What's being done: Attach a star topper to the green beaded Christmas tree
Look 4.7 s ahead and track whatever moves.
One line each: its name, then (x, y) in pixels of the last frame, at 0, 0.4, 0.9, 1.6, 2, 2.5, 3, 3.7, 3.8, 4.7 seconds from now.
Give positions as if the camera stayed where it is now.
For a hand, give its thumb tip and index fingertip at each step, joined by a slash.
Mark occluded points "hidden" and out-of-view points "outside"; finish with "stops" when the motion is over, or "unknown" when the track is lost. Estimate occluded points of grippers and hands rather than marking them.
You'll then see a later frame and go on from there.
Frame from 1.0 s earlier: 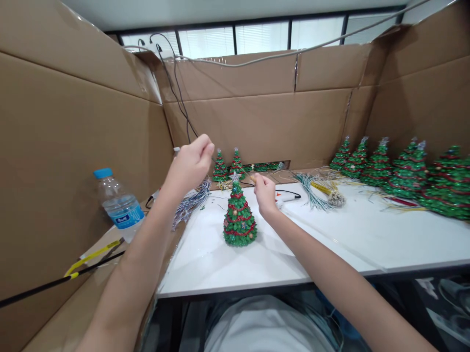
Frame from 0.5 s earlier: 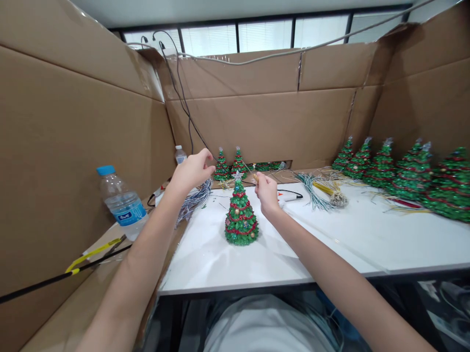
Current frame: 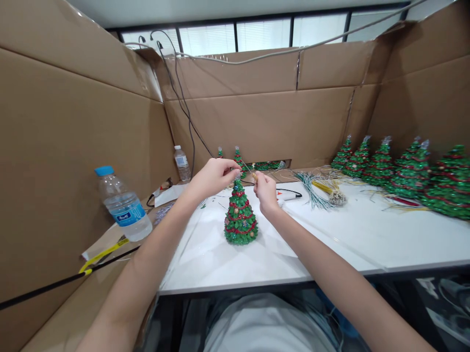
thin wooden-handled pick tool: (251, 172) (252, 172) (252, 173) (254, 172) (260, 176) (263, 176) (261, 178) (259, 181) (259, 181) (249, 186)
left hand: (239, 173)/(240, 177) (238, 173)/(238, 180) (228, 173)/(228, 179) (235, 180)/(225, 185) (233, 180)/(229, 184) (232, 176)/(225, 184) stops
right hand: (258, 172)/(259, 184) (258, 171)/(259, 183) (258, 172)/(259, 183) (258, 170)/(261, 182) (265, 169)/(273, 182) (270, 168)/(275, 182) (269, 169)/(273, 185) (269, 173)/(271, 193) (268, 174)/(270, 193) (252, 182)/(261, 191)

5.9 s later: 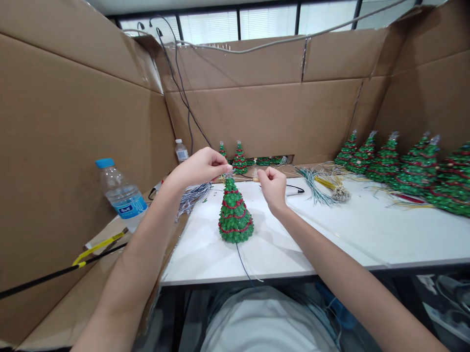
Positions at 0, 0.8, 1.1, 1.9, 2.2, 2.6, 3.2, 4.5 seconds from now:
thin wooden-handled pick tool: (255, 178) (252, 176) (248, 178) (242, 185) (241, 185) (243, 186) (261, 170) (248, 176)
right hand: (260, 172)/(268, 183) (251, 171)/(265, 187) (245, 174)/(252, 187) (239, 178)/(245, 191) (236, 181)/(236, 192) (239, 179)/(243, 192) (252, 169)/(263, 173) (248, 172)/(261, 190)

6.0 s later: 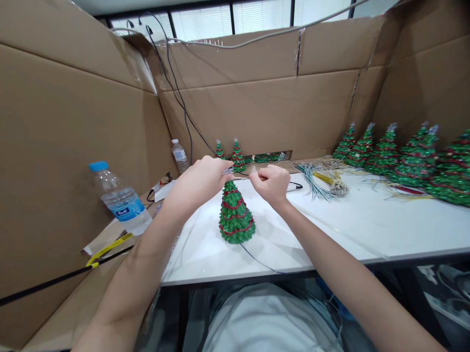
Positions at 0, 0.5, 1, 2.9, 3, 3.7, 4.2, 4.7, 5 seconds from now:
green beaded Christmas tree with silver star: (235, 212) (235, 211) (236, 213) hidden (228, 213) (224, 215) stops
thin wooden-handled pick tool: (250, 176) (251, 176) (247, 175) (247, 174) (246, 173) hidden hidden hidden (231, 165)
right hand: (256, 173)/(264, 186) (257, 172)/(265, 184) (250, 174)/(260, 185) (255, 163)/(263, 180) (254, 161)/(262, 178) (233, 161)/(248, 180) (204, 169)/(224, 166) unknown

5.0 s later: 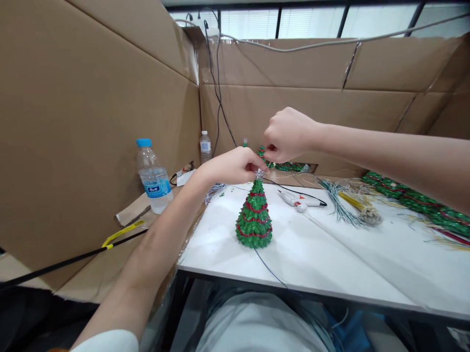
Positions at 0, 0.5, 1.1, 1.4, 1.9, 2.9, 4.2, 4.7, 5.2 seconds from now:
thin wooden-handled pick tool: (268, 164) (272, 172) (273, 170) (274, 170) (274, 171) (267, 184) hidden (271, 179) (273, 180)
left hand: (250, 176)/(266, 176) (251, 177)/(268, 178) (265, 172)/(256, 180) (264, 173)/(255, 180) (262, 173)/(250, 180) (262, 173)/(249, 181) (262, 173)/(252, 182) (263, 180)/(263, 179) (264, 179)/(261, 185)
right hand: (262, 152)/(278, 150) (277, 161)/(289, 164) (281, 156)/(299, 166) (282, 157)/(299, 168) (285, 162)/(295, 172) (267, 191)/(275, 195) (262, 190)/(270, 196) (272, 186)/(278, 195) (275, 184)/(282, 194)

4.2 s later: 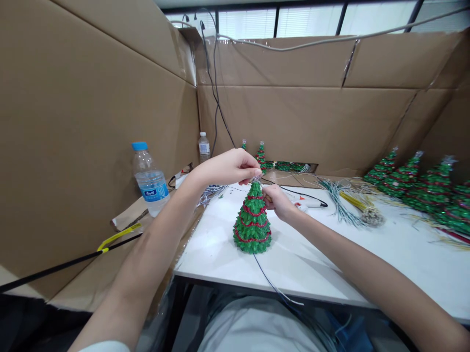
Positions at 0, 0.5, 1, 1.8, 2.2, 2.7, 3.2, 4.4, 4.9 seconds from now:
thin wooden-handled pick tool: hidden (270, 181) (272, 182) (281, 182) (279, 182) (289, 176) (285, 179) (279, 176) (278, 177)
left hand: (260, 176)/(250, 185) (260, 183)/(261, 182) (261, 182)/(258, 189) (261, 178)/(256, 190) (262, 184)/(261, 187) (260, 182)/(265, 185) (261, 178)/(263, 188) (257, 177)/(247, 184) (256, 177)/(245, 185)
right hand: (261, 193)/(269, 199) (271, 188)/(277, 198) (274, 187)/(281, 197) (289, 176)/(300, 188) (287, 175)/(299, 189) (294, 170)/(307, 186) (292, 172)/(304, 189) (290, 171)/(304, 189) (283, 173)/(298, 183)

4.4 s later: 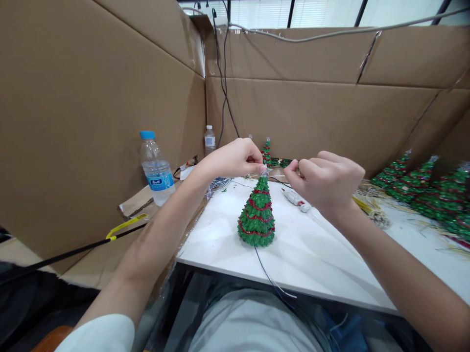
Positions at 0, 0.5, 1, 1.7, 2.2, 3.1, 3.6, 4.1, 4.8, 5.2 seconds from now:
thin wooden-handled pick tool: (285, 171) (283, 172) (278, 179) (280, 180) (281, 179) (292, 172) (287, 173) (281, 179) (287, 176) (304, 176)
left hand: (263, 170)/(253, 177) (262, 170)/(250, 178) (264, 170)/(254, 177) (273, 177)/(257, 178) (265, 175)/(254, 178) (267, 174)/(254, 180) (267, 176)/(254, 180) (267, 175)/(253, 180) (270, 175)/(259, 183) (271, 176)/(259, 185)
right hand: (296, 166)/(310, 185) (289, 169)/(304, 179) (276, 181)/(290, 190) (278, 181)/(288, 195) (283, 179)/(291, 193) (299, 167)/(308, 183) (291, 168)/(305, 182) (280, 179)/(290, 193) (293, 171)/(307, 186) (303, 169)/(316, 182)

